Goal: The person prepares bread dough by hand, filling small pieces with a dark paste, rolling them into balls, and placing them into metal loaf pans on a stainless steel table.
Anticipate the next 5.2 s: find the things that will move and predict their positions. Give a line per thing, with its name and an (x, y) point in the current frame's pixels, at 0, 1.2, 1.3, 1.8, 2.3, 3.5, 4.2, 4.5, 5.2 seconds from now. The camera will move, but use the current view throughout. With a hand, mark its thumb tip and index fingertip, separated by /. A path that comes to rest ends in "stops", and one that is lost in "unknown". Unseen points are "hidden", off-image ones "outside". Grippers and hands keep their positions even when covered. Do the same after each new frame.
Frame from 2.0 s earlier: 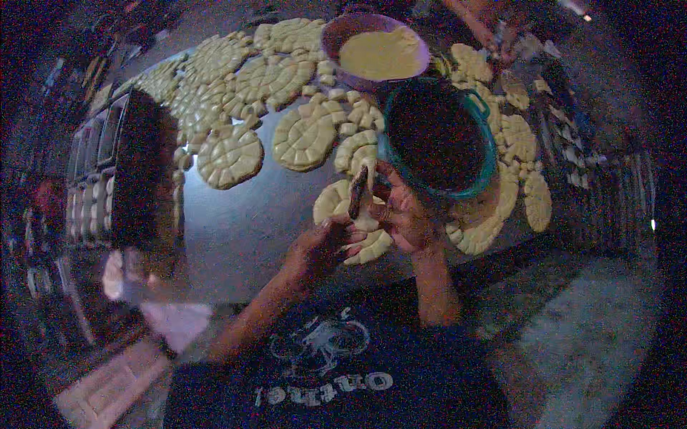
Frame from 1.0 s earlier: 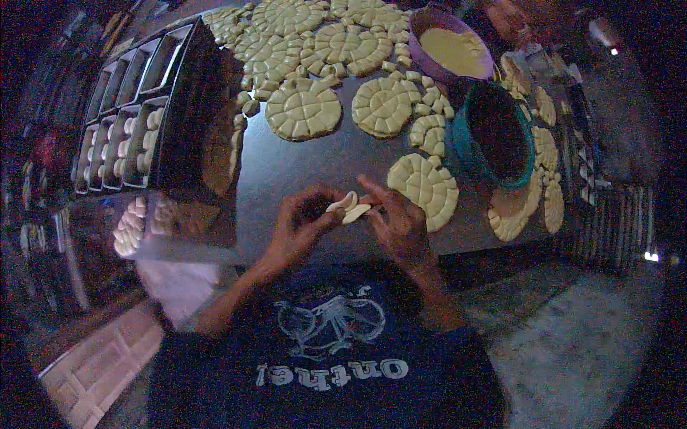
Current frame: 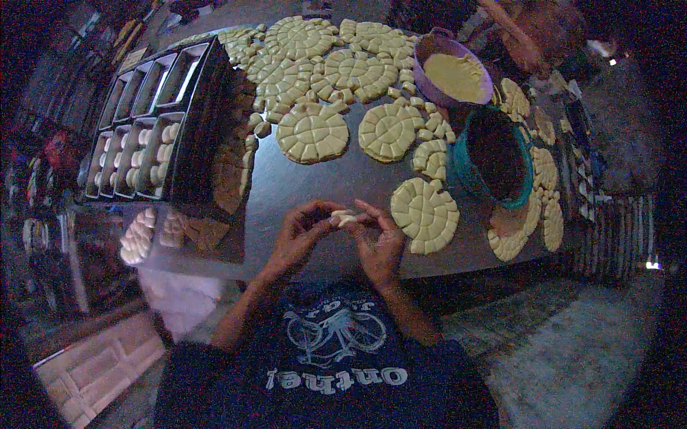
small dough piece: (346, 218) (343, 221) (344, 223) (321, 228) (328, 208) stops
small dough piece: hidden hidden hidden hidden hidden (389, 249) (442, 84) (437, 97) (396, 123)
left hand: (338, 219)/(341, 211) (338, 223)/(340, 219) (340, 224)/(340, 220) (321, 233)/(310, 197) (270, 227)/(265, 211) (417, 252)/(414, 226) (280, 216)/(281, 215) (281, 219)/(282, 215) (359, 176)/(368, 174)
right hand: (352, 222)/(355, 208) (349, 223)/(348, 217) (351, 225)/(349, 222) (333, 229)/(329, 216) (387, 241)/(378, 231) (395, 236)/(378, 216) (448, 89)/(435, 77) (438, 97)/(424, 91) (406, 133)/(394, 101)

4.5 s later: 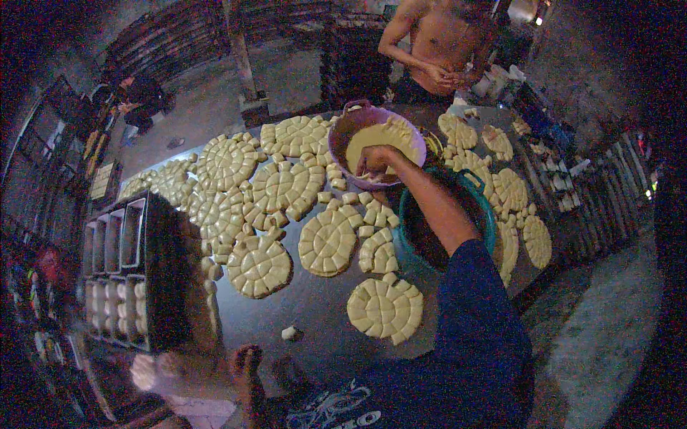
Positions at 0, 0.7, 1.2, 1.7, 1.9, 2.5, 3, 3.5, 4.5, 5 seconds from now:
small dough piece: (372, 174) (309, 260) (285, 336) (264, 361) (272, 373) (262, 363) (269, 355) (272, 367) (293, 362) (291, 341)
left hand: (250, 352)/(251, 348) (295, 315)/(307, 305) (263, 333)/(279, 332) (271, 356)/(265, 348) (271, 366)/(275, 361) (266, 355)/(269, 343) (269, 348)/(272, 338) (277, 364)/(279, 355) (284, 361)/(268, 338) (251, 361)/(244, 350)
right hand: (373, 174)/(358, 172) (324, 266)/(308, 229) (310, 332)/(305, 301) (295, 355)/(279, 350) (293, 358)/(280, 352) (274, 367)/(264, 359) (285, 356)/(281, 349) (282, 357)/(281, 348) (305, 352)/(297, 342) (298, 340)/(287, 327)

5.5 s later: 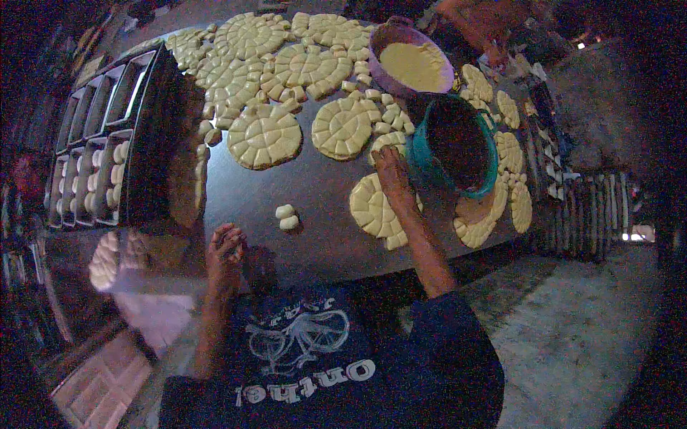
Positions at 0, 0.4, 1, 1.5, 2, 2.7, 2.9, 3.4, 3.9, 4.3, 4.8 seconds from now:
small dough piece: (378, 157) (367, 165) (421, 172) (457, 177) (440, 172) (408, 183) (371, 201) (303, 210) (281, 221) (295, 247) (280, 232)
left hand: (237, 238)/(229, 225) (257, 231)/(252, 219) (403, 256)/(394, 244) (367, 240)/(366, 229) (315, 236)/(314, 232) (368, 205)/(381, 206) (344, 208)/(358, 211) (291, 208)/(291, 205) (286, 226)/(281, 216) (290, 251)/(290, 237) (273, 223)/(283, 216)
right hand: (380, 163)/(376, 154) (365, 171)/(367, 165) (339, 261)/(336, 241) (456, 182)/(454, 169) (434, 173)/(425, 165) (408, 196)/(403, 159) (374, 218)/(374, 172) (325, 226)/(313, 212) (313, 248)/(292, 231) (309, 242)/(301, 227) (293, 237)/(280, 223)

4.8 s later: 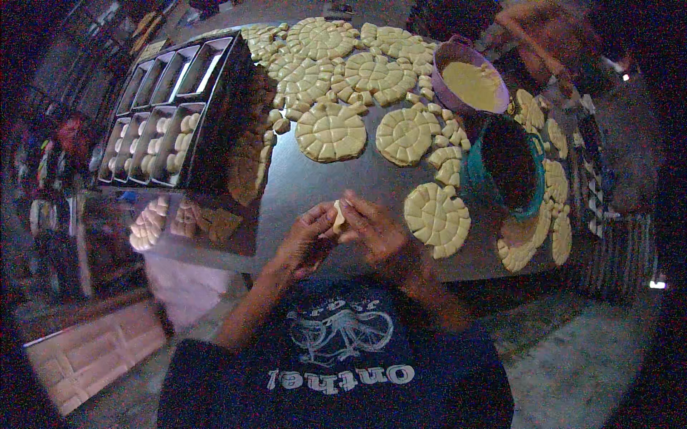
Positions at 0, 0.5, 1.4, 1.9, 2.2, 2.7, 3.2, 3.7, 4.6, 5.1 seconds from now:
small dough piece: (339, 216) (337, 217) (350, 222) (352, 235) (347, 241) (354, 206) stops
small dough piece: hidden hidden hidden hidden hidden hidden hidden (431, 265) (426, 240) (457, 224)
left hand: (331, 209)/(341, 206) (333, 222)/(339, 207) (341, 225)/(344, 219) (348, 238)/(346, 226) (351, 244)/(341, 213) (285, 214)/(278, 195) (294, 217)/(292, 204) (350, 223)/(350, 213) (457, 237)/(456, 209) (472, 233)/(466, 206)
right hand: (350, 224)/(342, 206) (348, 218)/(349, 206) (353, 227)/(353, 211) (357, 238)/(355, 235) (357, 239)/(355, 233) (359, 214)/(355, 203) (406, 236)/(406, 227) (432, 270)/(433, 267) (433, 257)/(432, 241) (453, 226)/(446, 204)

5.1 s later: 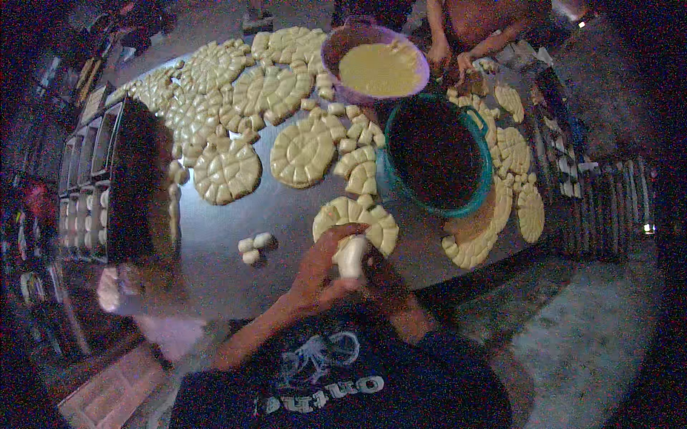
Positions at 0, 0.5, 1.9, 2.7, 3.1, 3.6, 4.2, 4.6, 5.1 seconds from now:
small dough piece: (352, 257) (366, 84) (249, 248) (206, 298) (204, 281) (210, 278) (214, 287) (243, 294) (249, 290)
left hand: (362, 272)/(354, 238) (243, 258)/(244, 255) (245, 251)/(263, 250) (221, 289)/(228, 277) (216, 261)/(229, 252) (221, 271)/(228, 255) (226, 278)/(233, 266) (249, 293)/(251, 285) (257, 285)/(247, 256)
right hand: (353, 256)/(346, 230) (361, 81)/(349, 73) (277, 247)/(269, 200) (247, 283)/(230, 276) (224, 277)/(208, 269) (238, 265)/(240, 254) (234, 281)/(229, 271) (261, 287)/(263, 284) (273, 280)/(268, 271)

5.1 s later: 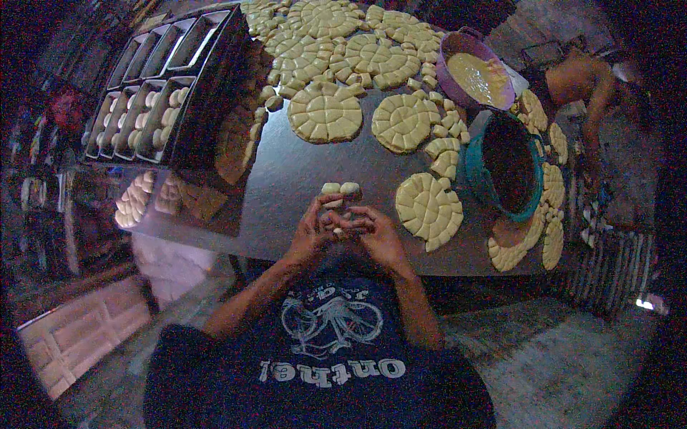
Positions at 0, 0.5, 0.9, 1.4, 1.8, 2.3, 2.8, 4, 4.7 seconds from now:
small dough piece: (339, 231) (348, 202) (342, 197) (356, 202) stops
small dough piece: hidden hidden hidden (429, 246) (427, 275) hidden hidden (489, 197) (454, 206)
left hand: (344, 229)/(337, 198) (329, 203)/(333, 183) (319, 205)/(324, 183) (341, 218)/(350, 199) (413, 244)/(434, 234) (467, 239)/(477, 219) (456, 249)/(473, 235) (389, 218)/(388, 218) (443, 206)/(447, 204)
right hand: (351, 230)/(348, 220) (351, 209)/(348, 195) (344, 206)/(341, 187) (421, 245)/(432, 241) (432, 279)/(435, 274) (428, 256)/(435, 241) (430, 245)/(429, 230) (489, 197)/(481, 189) (458, 219)/(460, 184)

